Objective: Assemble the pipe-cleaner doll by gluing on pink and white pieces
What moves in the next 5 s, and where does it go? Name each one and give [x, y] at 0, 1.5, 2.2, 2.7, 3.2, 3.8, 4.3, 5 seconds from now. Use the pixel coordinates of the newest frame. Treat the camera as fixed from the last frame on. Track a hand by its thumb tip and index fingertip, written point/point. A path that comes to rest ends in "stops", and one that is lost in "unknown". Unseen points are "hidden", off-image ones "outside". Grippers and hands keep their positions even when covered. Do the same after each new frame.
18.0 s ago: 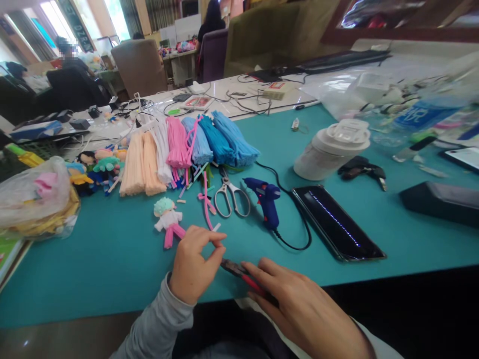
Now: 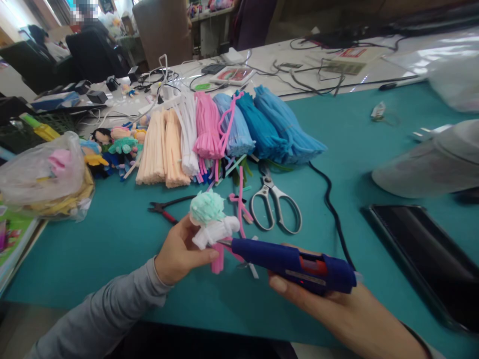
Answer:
pipe-cleaner doll with mint hair: [214, 231] [215, 229] [214, 228] [209, 226] [194, 215] [197, 218] [202, 224] [221, 243]
short white pipe-cleaner piece: [254, 270] [254, 270] [254, 270] [254, 270] [254, 270] [254, 270] [253, 273] [230, 261]
blue hot glue gun: [296, 265] [306, 267] [323, 268] [390, 226] [337, 199] stops
left hand: [221, 254]/[215, 215] [220, 252]/[215, 213] [219, 253]/[217, 212] [215, 249]/[213, 211] [203, 233]/[197, 204] [204, 236]/[199, 207] [212, 243]/[209, 212] [226, 268]/[227, 227]
right hand: [263, 275]/[261, 267] [270, 261]/[264, 258] [285, 273]/[272, 259] [336, 221]/[328, 219] [309, 200]/[314, 204] [273, 276]/[272, 283] [261, 270]/[260, 281] [241, 255]/[240, 270]

